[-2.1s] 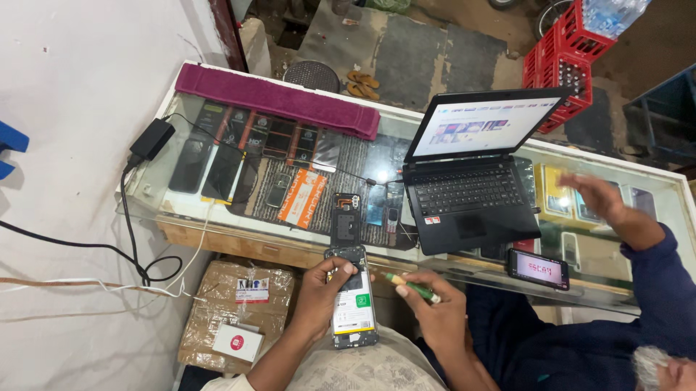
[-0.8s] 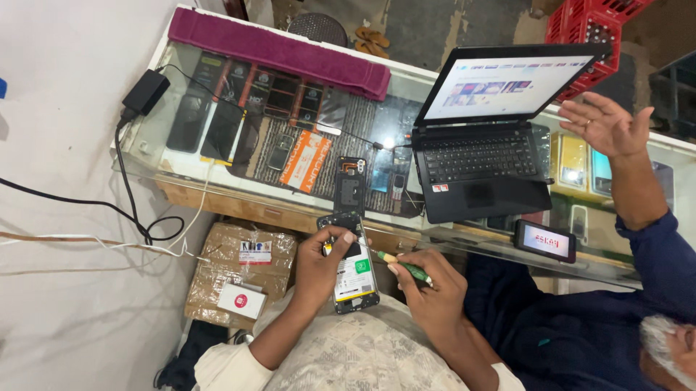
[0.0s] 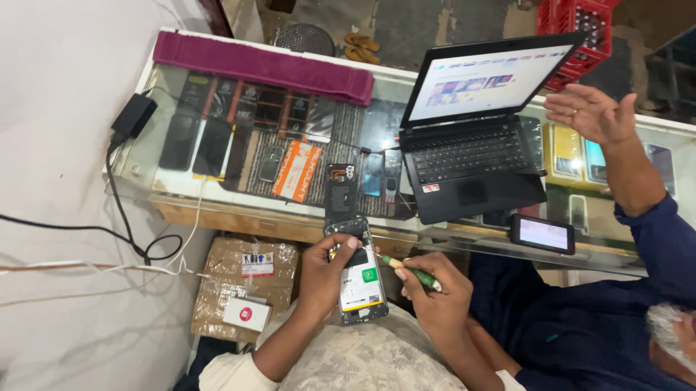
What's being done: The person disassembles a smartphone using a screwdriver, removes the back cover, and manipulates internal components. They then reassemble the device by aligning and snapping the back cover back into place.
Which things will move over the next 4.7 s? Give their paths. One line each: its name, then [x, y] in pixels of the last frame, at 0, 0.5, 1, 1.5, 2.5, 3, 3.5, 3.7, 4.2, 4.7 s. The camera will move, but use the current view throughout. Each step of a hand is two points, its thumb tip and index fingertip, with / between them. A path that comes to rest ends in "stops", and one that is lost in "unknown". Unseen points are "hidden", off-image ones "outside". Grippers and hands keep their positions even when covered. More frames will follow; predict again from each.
opened smartphone with exposed battery: [357, 272] [372, 270] [396, 274] [401, 282] [354, 263] [339, 271] [337, 271] [344, 272] [357, 272] [367, 272]
green-handled screwdriver: [403, 268] [417, 267] [443, 271] [446, 276] [404, 265] [389, 272] [386, 270] [392, 270] [416, 283] [445, 280]
left hand: [355, 242]/[362, 247] [368, 238]/[375, 244] [391, 243]/[396, 251] [394, 252]/[399, 256] [353, 236]/[358, 244] [339, 245]/[344, 249] [340, 247]/[344, 250] [345, 248]/[350, 252] [338, 251]/[350, 232] [357, 254]/[384, 244]
right hand: [401, 269]/[407, 263] [413, 268]/[420, 262] [438, 270]/[445, 264] [441, 275]/[447, 269] [397, 265]/[404, 259] [382, 271]/[389, 266] [381, 271]/[387, 262] [386, 272]/[391, 262] [416, 283]/[420, 275] [448, 278]/[448, 273]

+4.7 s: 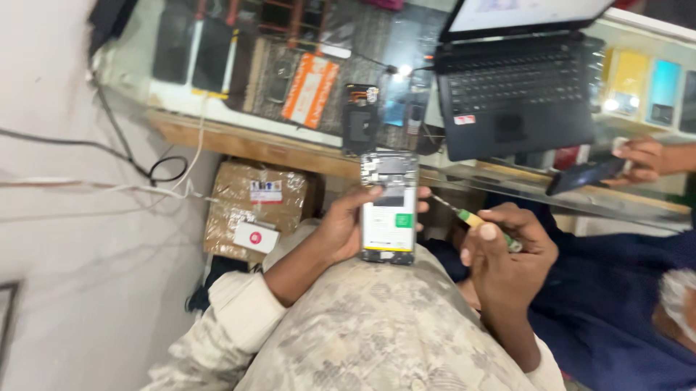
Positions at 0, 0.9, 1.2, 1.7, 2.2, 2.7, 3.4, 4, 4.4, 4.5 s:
opened smartphone with exposed battery: [388, 209] [369, 195] [367, 196] [366, 188] [369, 188] [363, 188] [355, 189] [345, 178] [342, 172] [343, 172]
green-handled screwdriver: [478, 224] [415, 225] [410, 224] [406, 225] [410, 221] [400, 214] [393, 211] [382, 201] [378, 193] [381, 193]
left hand: [379, 188]/[409, 179] [372, 187]/[389, 187] [369, 188]/[385, 189] [371, 189]/[381, 184] [376, 192]/[378, 175] [369, 195]/[370, 183] [361, 192]/[362, 176] [350, 187]/[351, 173] [348, 178]/[352, 169] [350, 177]/[353, 170]
right hand: [484, 222]/[483, 217] [410, 224]/[419, 215] [403, 223]/[412, 213] [403, 224]/[409, 215] [410, 220]/[419, 212] [401, 210]/[412, 209] [395, 207]/[400, 208] [378, 205]/[384, 197] [379, 193]/[383, 187] [379, 197]/[382, 188]

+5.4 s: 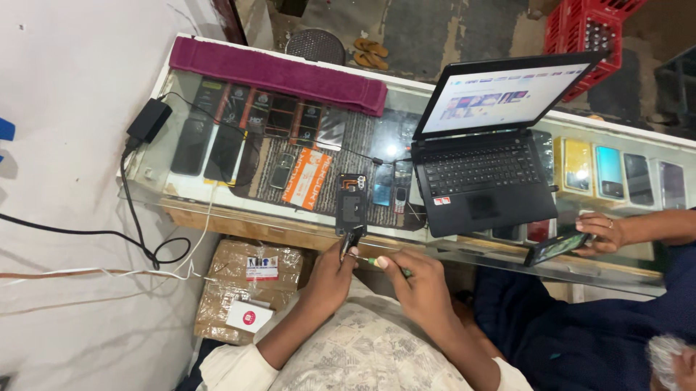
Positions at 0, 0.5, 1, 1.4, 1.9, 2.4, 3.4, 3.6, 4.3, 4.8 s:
opened smartphone with exposed battery: [349, 243] [317, 262] [292, 281] [295, 282] [276, 299] [280, 295] [355, 290] [363, 288] [358, 279] [331, 274]
green-handled screwdriver: [382, 264] [400, 240] [383, 239] [400, 233] [350, 209] [349, 207] [412, 254] [419, 253] [423, 224] [417, 236]
left hand: [354, 250]/[356, 246] [297, 237]/[327, 232] [245, 250]/[298, 229] [247, 251]/[301, 233] [224, 266]/[277, 235] [239, 253]/[292, 228] [330, 229]/[384, 234] [343, 226]/[394, 233] [334, 216]/[387, 220] [298, 222]/[349, 222]
right hand: [382, 262]/[382, 256] [398, 245]/[392, 236] [369, 237]/[360, 247] [378, 223]/[375, 226] [335, 206]/[338, 198] [336, 198]/[340, 194] [390, 248]/[389, 242] [396, 249]/[395, 238] [406, 226]/[399, 225] [422, 238]/[421, 229]

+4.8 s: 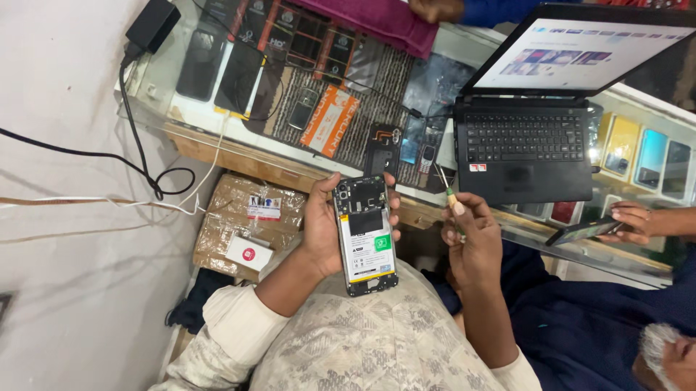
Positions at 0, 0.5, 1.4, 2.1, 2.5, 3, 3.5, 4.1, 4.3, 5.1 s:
opened smartphone with exposed battery: [365, 235] [369, 232] [373, 239] [365, 249] [357, 247] [353, 249] [372, 263] [365, 227] [353, 209] [333, 210]
green-handled screwdriver: [454, 202] [449, 227] [448, 230] [433, 228] [417, 217] [408, 211] [425, 225] [425, 200] [417, 179] [441, 185]
left hand: [334, 172]/[392, 181] [341, 180]/[398, 186] [367, 206]/[402, 198] [371, 220]/[394, 210] [358, 213]/[378, 205] [351, 217]/[367, 203] [368, 232]/[383, 220] [370, 194]/[386, 189] [356, 171]/[379, 168] [304, 153]/[349, 150]
right hand: [459, 205]/[458, 195] [450, 231]/[456, 220] [444, 231]/[451, 220] [433, 227]/[439, 223] [418, 217]/[424, 216] [407, 208]/[411, 204] [424, 223]/[427, 220] [426, 200]/[425, 194] [426, 177]/[419, 164] [424, 173]/[418, 177]

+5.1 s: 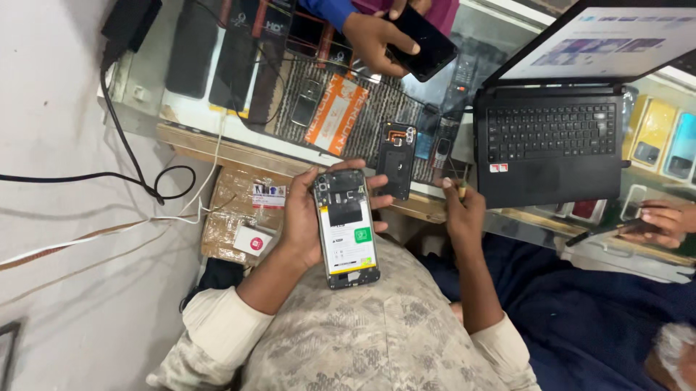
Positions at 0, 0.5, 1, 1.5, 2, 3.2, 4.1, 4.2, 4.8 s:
opened smartphone with exposed battery: [347, 228] [338, 218] [341, 224] [374, 233] [380, 216] [320, 215] [304, 213] [301, 211] [283, 221]
green-handled screwdriver: [460, 188] [416, 167] [404, 187] [584, 179] [468, 144] hidden [431, 151] stops
intact black smartphone: [421, 45] [421, 45] [421, 45] [421, 45] [421, 45] [427, 44] [578, 166] [512, 227] [399, 249]
left hand: [313, 167]/[363, 161] [297, 166]/[344, 147] [297, 173]/[344, 153] [350, 182]/[396, 155] [370, 172]/[405, 154] [296, 182]/[324, 159] [280, 178]/[308, 156] [278, 176]/[306, 154] [262, 187]/[289, 166]
right hand: [442, 175]/[434, 178] [402, 164]/[405, 156] [395, 185]/[399, 178] [541, 166]/[540, 166] [438, 141]/[439, 143] [441, 56]/[427, 54] [568, 196]/[555, 181] [543, 221]/[530, 201] [412, 236]/[411, 237]

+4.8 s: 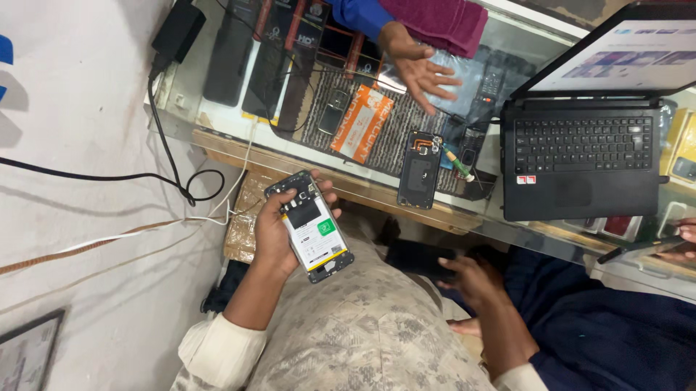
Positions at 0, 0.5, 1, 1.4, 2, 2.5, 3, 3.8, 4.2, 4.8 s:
opened smartphone with exposed battery: [310, 226] [309, 234] [317, 237] [335, 230] [376, 220] [374, 227] [384, 231] [432, 238] [450, 242] [456, 245]
green-handled screwdriver: [457, 163] [457, 163] [457, 163] [457, 163] [456, 160] [460, 188] [424, 183] [535, 150] [497, 178] [496, 174]
intact black smartphone: [421, 260] [391, 172] [401, 138] [409, 128] stops
left hand: [292, 193]/[317, 174] [289, 200]/[315, 178] [299, 202]/[325, 182] [322, 193]/[348, 174] [362, 180]/[391, 161] [357, 192]/[383, 169] [351, 185]/[394, 170] [387, 159]/[457, 149] [417, 160]/[482, 156] [440, 167]/[509, 202]
right hand: [435, 247]/[433, 249] [396, 175]/[393, 171] [390, 149]/[392, 141] [375, 206]/[369, 201] [454, 156]/[464, 149] [446, 181]/[452, 174] [421, 183]/[425, 178] [508, 155]/[509, 156] [487, 184]/[483, 178] [479, 183]/[475, 178]

